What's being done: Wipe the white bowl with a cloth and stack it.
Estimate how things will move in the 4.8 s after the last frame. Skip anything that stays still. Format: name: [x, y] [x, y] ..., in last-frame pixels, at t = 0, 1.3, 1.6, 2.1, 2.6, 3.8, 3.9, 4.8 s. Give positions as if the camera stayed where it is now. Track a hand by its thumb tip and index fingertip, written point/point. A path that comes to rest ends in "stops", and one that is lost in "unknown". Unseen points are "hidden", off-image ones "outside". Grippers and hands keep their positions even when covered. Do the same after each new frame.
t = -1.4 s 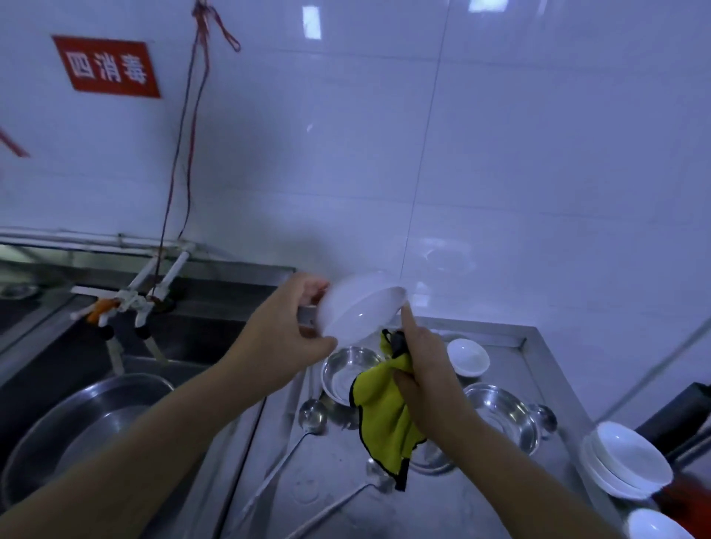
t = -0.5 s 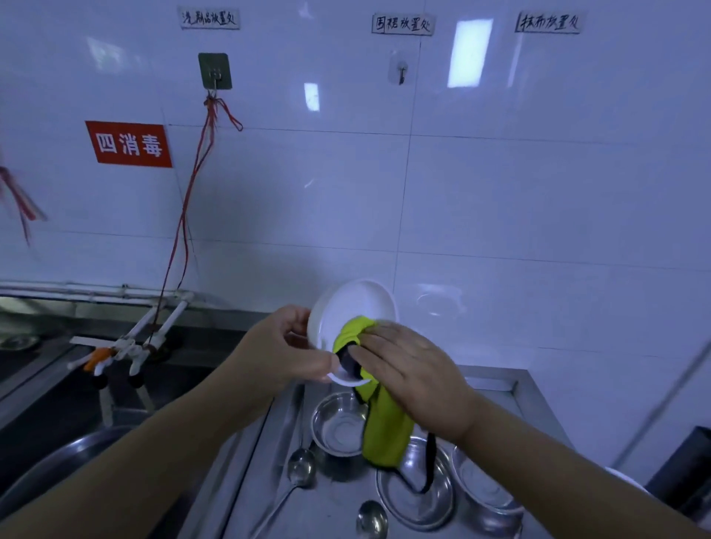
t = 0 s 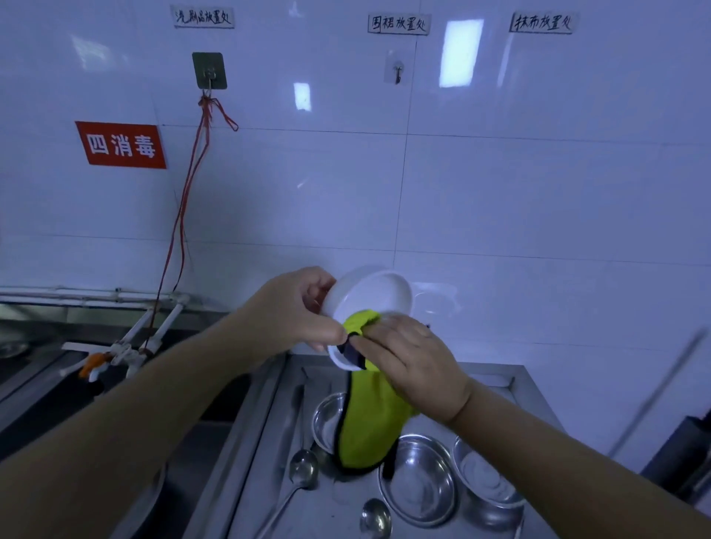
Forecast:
yellow-green cloth with black trim: [369, 409] [379, 314] [360, 391] [384, 372] [379, 322] [414, 409] [414, 409] [402, 396]
white ceramic bowl: [368, 311] [381, 294] [393, 275] [394, 273] [378, 289] [382, 309] [382, 308] [381, 319]
left hand: [343, 341]/[348, 307] [362, 298]/[374, 278] [374, 304]/[380, 275] [374, 302]/[382, 274] [356, 300]/[369, 287] [344, 327]/[357, 334] [340, 329]/[343, 341] [368, 314]/[375, 305]
right hand: [373, 339]/[355, 325] [395, 324]/[375, 304] [391, 338]/[374, 289] [400, 326]/[379, 288] [397, 333]/[364, 266] [410, 345]/[381, 335] [413, 347]/[381, 335] [418, 307]/[398, 271]

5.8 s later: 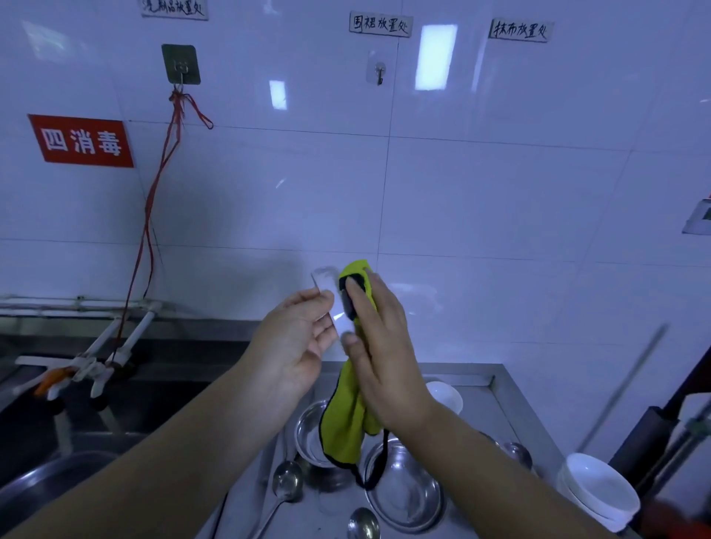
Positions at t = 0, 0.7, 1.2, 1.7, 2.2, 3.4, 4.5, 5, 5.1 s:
yellow-green cloth with black trim: [349, 395] [347, 384] [343, 395] [373, 448] outside outside outside [459, 482] [438, 463]
white ceramic bowl: [334, 298] [332, 296] [338, 310] [343, 395] [412, 475] outside outside stops
left hand: [335, 295]/[326, 289] [325, 298]/[332, 294] [312, 316]/[318, 307] [327, 392]/[335, 388] [405, 515]/[390, 521] outside outside [393, 422]/[389, 419] [376, 399]/[370, 393]
right hand: [350, 325]/[350, 279] [371, 327]/[361, 289] [376, 335]/[372, 296] [363, 381]/[332, 359] [436, 536]/[425, 518] outside outside [473, 476]/[462, 450] [451, 458]/[441, 436]

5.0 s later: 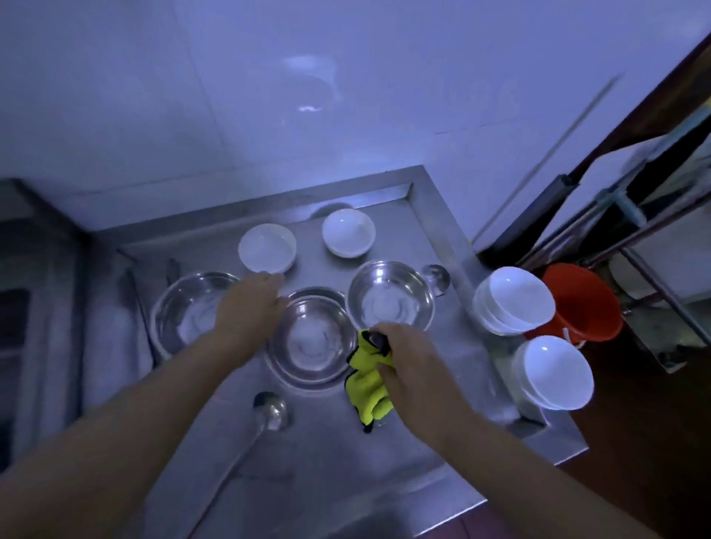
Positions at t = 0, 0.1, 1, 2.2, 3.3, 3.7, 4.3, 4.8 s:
yellow-green cloth with black trim: [368, 380] [338, 362] [281, 339] outside outside hidden hidden hidden
white ceramic bowl: [268, 249] [268, 249] [256, 244] [85, 428] hidden hidden hidden hidden
left hand: [280, 298]/[275, 292] [254, 267]/[245, 257] [201, 225]/[214, 224] outside unknown
right hand: [386, 368]/[371, 335] [357, 350]/[342, 320] [297, 328]/[292, 286] [192, 465]/[128, 425] unknown

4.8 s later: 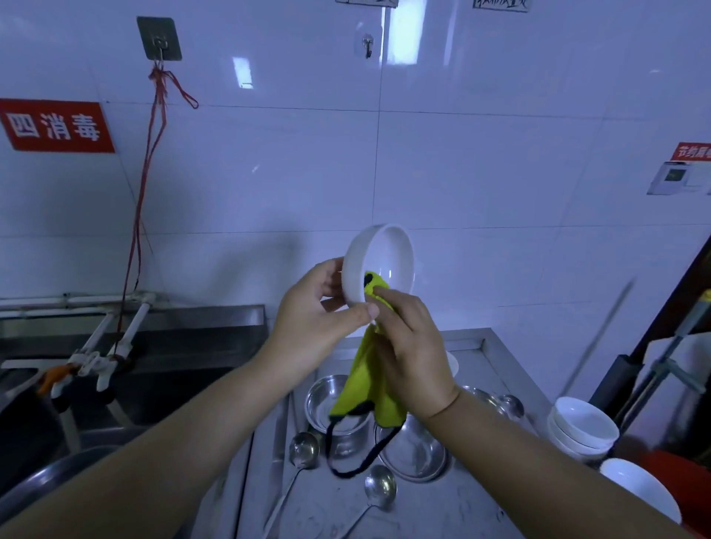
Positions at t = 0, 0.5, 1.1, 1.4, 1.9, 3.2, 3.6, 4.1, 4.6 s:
yellow-green cloth with black trim: [368, 372] [386, 358] [401, 367] [422, 386] [432, 430] [418, 392] [421, 390] [376, 398] [406, 404]
white ceramic bowl: [379, 270] [387, 268] [398, 278] [403, 308] [396, 316] [381, 309] [366, 319] [375, 304] [381, 304]
left hand: [376, 312]/[369, 269] [380, 315]/[371, 267] [384, 316]/[382, 284] [385, 313]/[394, 297] [373, 335]/[390, 302] [345, 320]/[349, 263] [330, 339]/[335, 355] [369, 314]/[380, 302] [360, 304]/[368, 294]
right hand: [385, 323]/[368, 292] [397, 318]/[378, 291] [407, 322]/[391, 300] [412, 344]/[392, 326] [435, 364]/[398, 324] [402, 344]/[386, 338] [410, 339]/[387, 322] [379, 337]/[363, 304] [428, 294]/[418, 266]

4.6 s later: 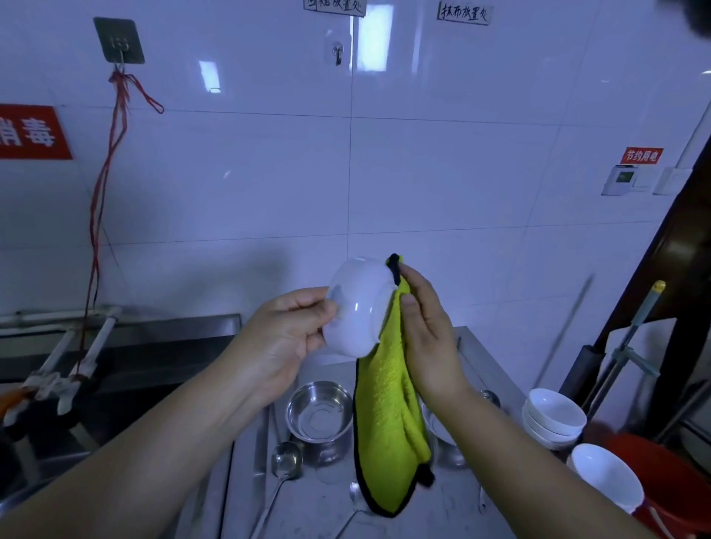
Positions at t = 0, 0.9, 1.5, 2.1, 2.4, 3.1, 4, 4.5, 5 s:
yellow-green cloth with black trim: [388, 406] [342, 384] [353, 381] [393, 403] [398, 395] [366, 444] [439, 537] outside outside
white ceramic bowl: [360, 308] [346, 274] [334, 286] [355, 326] [349, 341] [309, 371] [436, 405] [599, 479] [646, 529]
left hand: [338, 309]/[346, 298] [355, 278]/[348, 274] [352, 293]/[353, 286] [340, 323]/[351, 325] [338, 333]/[334, 340] [272, 385]/[275, 386] [389, 455]/[406, 460] [523, 530]/[535, 515] outside
right hand: [405, 296]/[394, 269] [357, 314]/[368, 263] [357, 328]/[348, 283] [403, 320]/[383, 276] [375, 326]/[344, 298] [359, 407]/[344, 398] [457, 485]/[445, 467] outside/[679, 534] outside

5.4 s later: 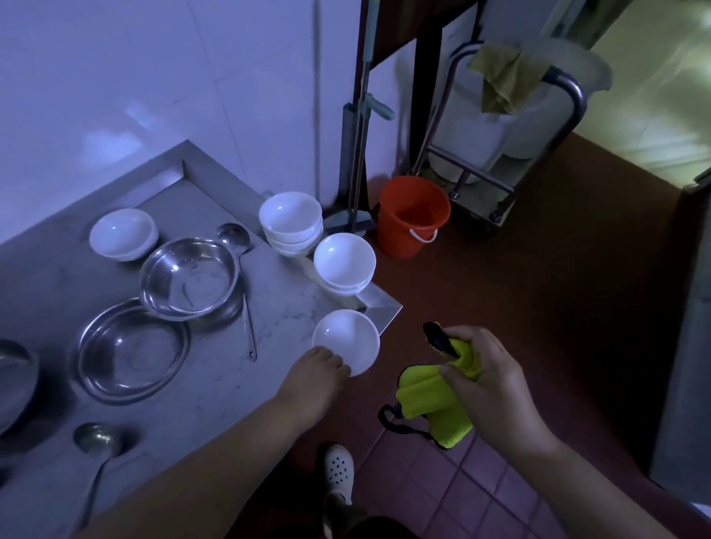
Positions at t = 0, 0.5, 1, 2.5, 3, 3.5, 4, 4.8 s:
yellow-green cloth with black trim: [435, 395] [218, 370] [135, 349] outside outside hidden hidden hidden
white ceramic bowl: [345, 341] [285, 331] [211, 319] hidden hidden hidden hidden hidden
white ceramic bowl: [123, 233] [123, 233] [116, 232] outside outside outside hidden hidden
left hand: [318, 406]/[327, 397] [156, 340]/[164, 335] [99, 244]/[87, 254] outside outside unknown
right hand: [442, 369]/[437, 339] [231, 335]/[199, 297] [151, 330]/[118, 302] outside outside unknown

